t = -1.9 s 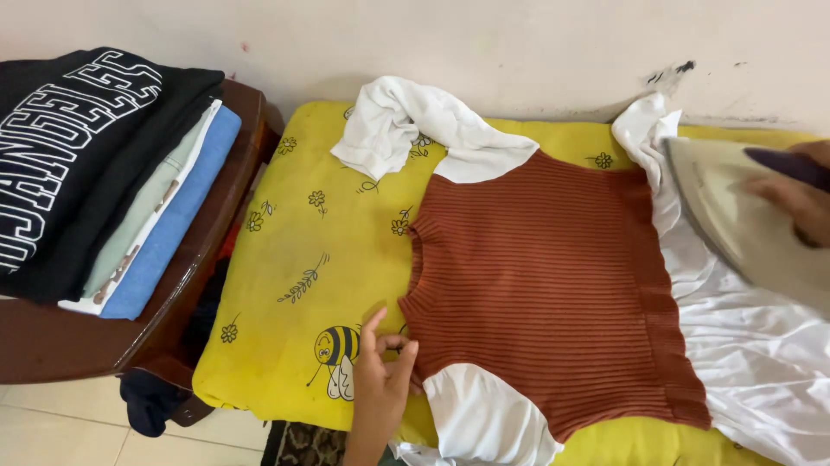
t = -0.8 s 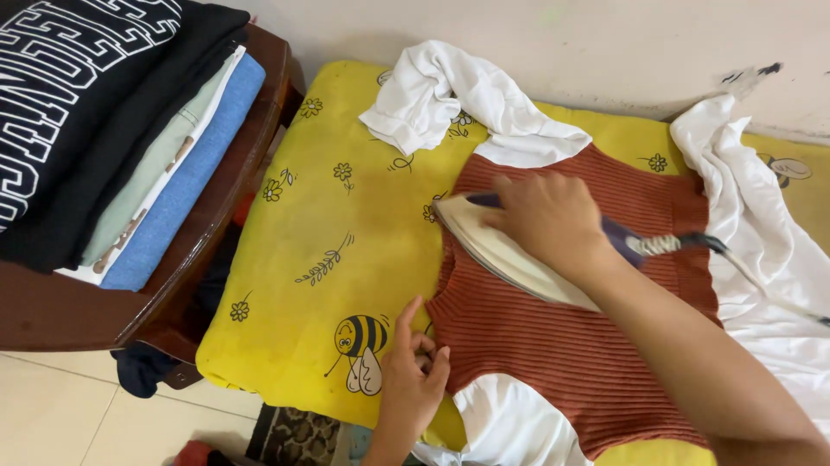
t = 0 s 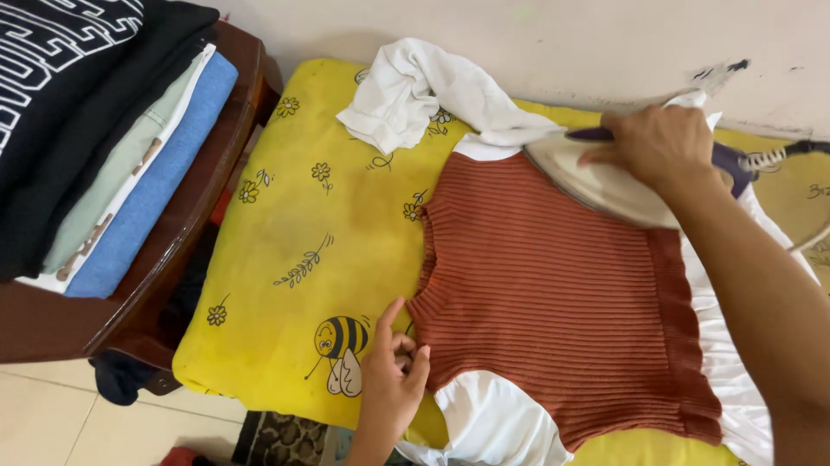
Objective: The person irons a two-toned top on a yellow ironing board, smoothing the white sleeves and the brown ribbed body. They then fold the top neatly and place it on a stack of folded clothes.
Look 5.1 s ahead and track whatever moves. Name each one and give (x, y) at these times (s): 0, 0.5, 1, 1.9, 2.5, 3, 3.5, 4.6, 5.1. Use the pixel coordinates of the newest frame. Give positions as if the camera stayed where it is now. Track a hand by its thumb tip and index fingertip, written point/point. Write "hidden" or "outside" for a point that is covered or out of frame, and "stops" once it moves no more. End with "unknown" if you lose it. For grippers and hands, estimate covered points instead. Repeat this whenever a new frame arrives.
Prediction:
cream and purple iron: (629, 179) (572, 230) (572, 277) (577, 355) (581, 291) (662, 353) (750, 421) (656, 198) (786, 439)
brown and white ribbed top: (571, 298) (571, 298) (555, 322) (561, 279) (558, 239) (559, 268) (584, 286) stops
left hand: (424, 346)/(403, 298) (447, 348)/(408, 293) (454, 364)/(404, 301) (441, 410)/(373, 355) (432, 410)/(359, 367) (426, 407)/(352, 363) (558, 449)/(557, 426) (600, 447)/(611, 403) (473, 262)/(448, 213)
right hand: (576, 165)/(623, 139) (519, 218)/(556, 189) (521, 261)/(557, 230) (524, 383)/(556, 346) (525, 303)/(557, 269) (593, 364)/(630, 341) (676, 435)/(712, 418) (604, 165)/(655, 152) (709, 398)/(753, 384)

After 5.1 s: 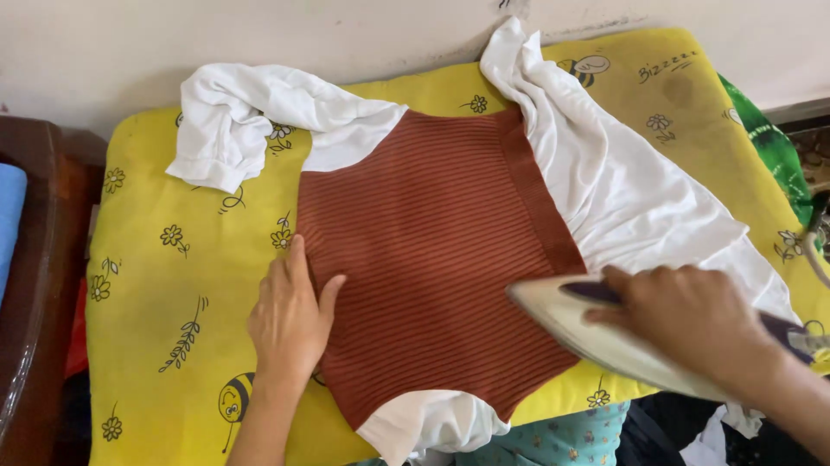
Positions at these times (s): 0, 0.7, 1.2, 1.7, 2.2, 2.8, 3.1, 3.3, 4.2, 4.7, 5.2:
cream and purple iron: (655, 334) (739, 137) (739, 137) (739, 137) (739, 137) (739, 137) (739, 137) (739, 137) (489, 125) (481, 182) (533, 226)
brown and white ribbed top: (447, 265) (457, 267) (342, 311) (355, 324) (389, 318) (342, 263) (335, 262) (390, 282) (366, 314) (358, 305) (367, 310)
left hand: (343, 277)/(300, 239) (329, 208)/(302, 208) (179, 255)/(145, 238) (363, 298)/(358, 261) (458, 100)/(434, 91) (486, 57)/(477, 66) (493, 71)/(482, 66) (482, 69)/(461, 61) (415, 148)/(402, 169) (401, 168)/(390, 143) (427, 152)/(418, 137)
right hand: (593, 318)/(628, 289) (608, 179)/(628, 124) (478, 439)/(456, 405) (634, 301)/(653, 311) (597, 230)/(614, 238) (606, 243)/(630, 243) (615, 255)/(634, 245) (725, 173)/(753, 137) (471, 86)/(477, 62) (471, 142)/(455, 116) (515, 183)/(500, 150)

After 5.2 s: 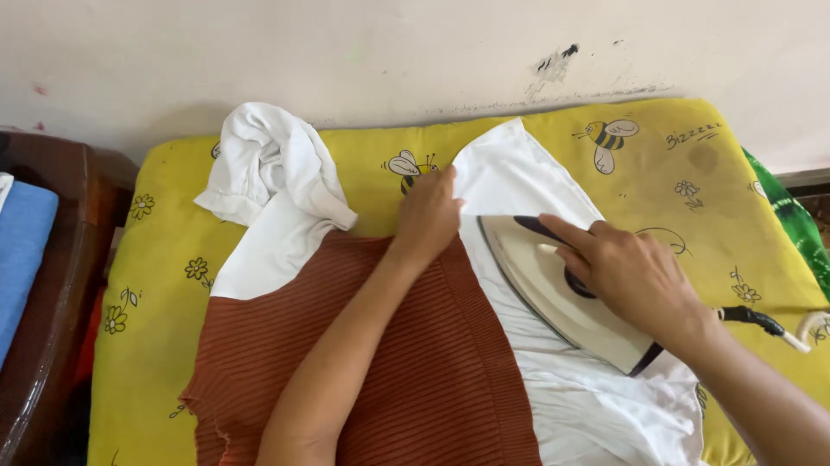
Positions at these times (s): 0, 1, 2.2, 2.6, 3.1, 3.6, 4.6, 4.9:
cream and purple iron: (573, 291) (556, 203) (597, 195) (732, 419) (603, 299) (618, 290) (573, 421) (693, 321)
left hand: (462, 203)/(455, 188) (472, 178)/(445, 176) (446, 185)/(421, 150) (434, 269)/(413, 219) (359, 386)/(329, 333) (360, 386)/(328, 333) (342, 398)/(280, 337) (345, 395)/(281, 336)
right hand: (559, 247)/(543, 212) (536, 163)/(526, 139) (584, 150)/(582, 123) (733, 398)/(690, 340) (562, 306)/(595, 278) (566, 275)/(604, 249) (540, 465)/(564, 423) (646, 285)/(701, 279)

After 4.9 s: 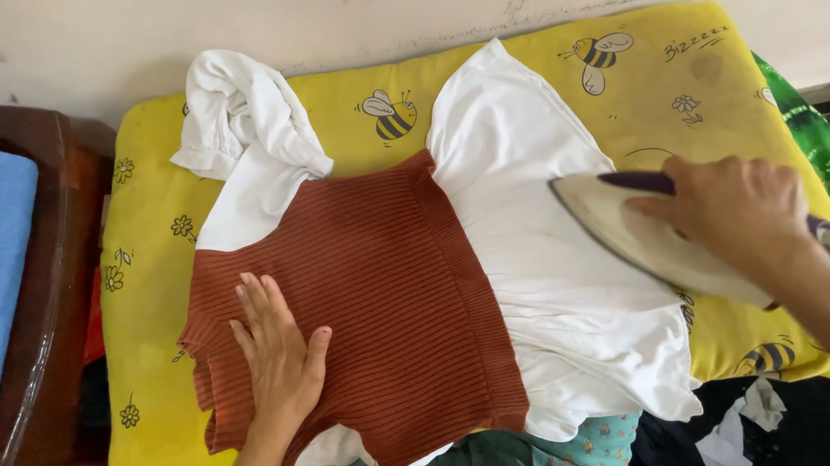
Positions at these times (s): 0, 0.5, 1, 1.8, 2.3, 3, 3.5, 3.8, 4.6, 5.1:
cream and purple iron: (674, 237) (743, 184) (743, 184) (743, 184) (699, 185) (596, 362) (500, 202) (620, 357) (613, 288) (596, 169)
brown and white ribbed top: (370, 304) (372, 308) (366, 229) (344, 241) (337, 245) stops
left hand: (324, 327)/(261, 279) (284, 210)/(244, 202) (218, 102)/(208, 99) (394, 342)/(450, 279) (415, 335)/(457, 277) (417, 331)/(460, 290) (415, 332)/(459, 289) (421, 333)/(458, 290) (425, 336)/(460, 291) (409, 340)/(462, 294)
right hand: (626, 204)/(685, 194) (543, 149)/(576, 107) outside (681, 321)/(666, 308) (680, 144)/(730, 117) (576, 311)/(568, 257) (498, 146)/(477, 120) (609, 315)/(594, 263) (602, 241)/(600, 207) (595, 123)/(605, 102)

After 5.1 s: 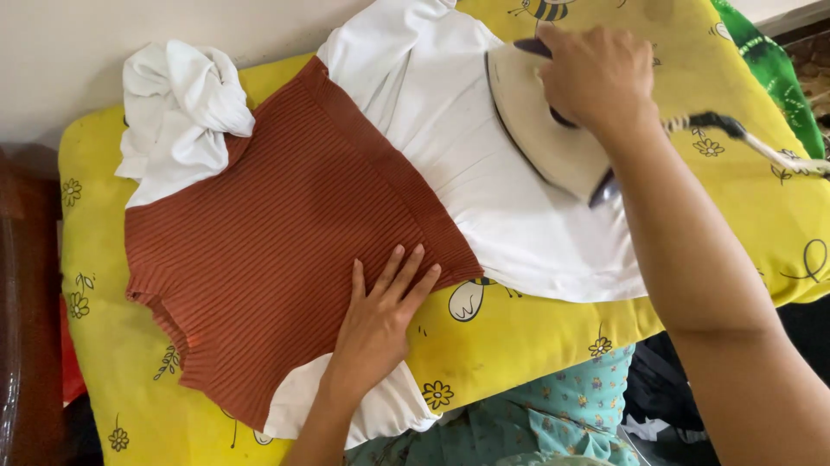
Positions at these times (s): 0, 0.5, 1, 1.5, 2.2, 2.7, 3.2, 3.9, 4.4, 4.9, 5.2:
cream and purple iron: (551, 123) (692, 265) (605, 287) (699, 120) (674, 50) stops
brown and white ribbed top: (305, 233) (305, 233) (305, 233) (305, 233) (305, 236) (400, 189) (524, 128) (411, 122) (393, 155) (402, 147) (409, 150)
left hand: (389, 320)/(435, 267) (377, 321)/(428, 277) (376, 327)/(427, 278) (390, 364)/(434, 320) (232, 367)/(234, 339) unknown
right hand: (545, 75)/(554, 53) (664, 292)/(681, 258) (557, 329)/(596, 295) (655, 97)/(727, 75) (448, 234)/(416, 223) unknown

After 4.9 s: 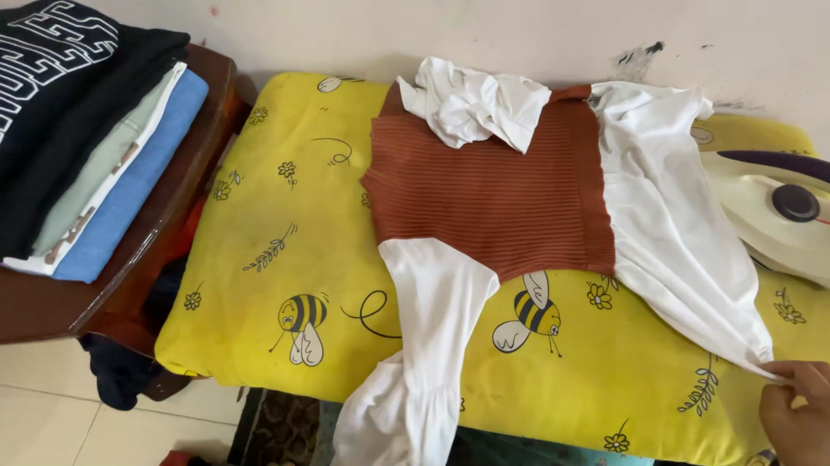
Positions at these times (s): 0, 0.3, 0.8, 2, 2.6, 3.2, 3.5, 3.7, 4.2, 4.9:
cream and purple iron: (782, 214) (782, 214) (782, 214) (782, 214) (782, 214) (771, 208) (680, 213) (596, 218) (429, 162) (397, 136)
brown and white ribbed top: (506, 194) (506, 201) (504, 288) (496, 260) (493, 255) (500, 257) stops
left hand: outside/(373, 450) (399, 353)/(428, 337) (390, 431)/(381, 427) (448, 76)/(429, 72) (429, 87)/(406, 5) (413, 208)/(409, 180) (396, 165)/(382, 155) (381, 149)/(371, 146) (411, 230)/(380, 194) (401, 192)/(369, 164)
right hand: (777, 384)/(759, 364) (730, 354)/(708, 331) (730, 450)/(717, 387) (534, 160)/(548, 141) (516, 169)/(536, 139) (751, 201)/(774, 152) unknown

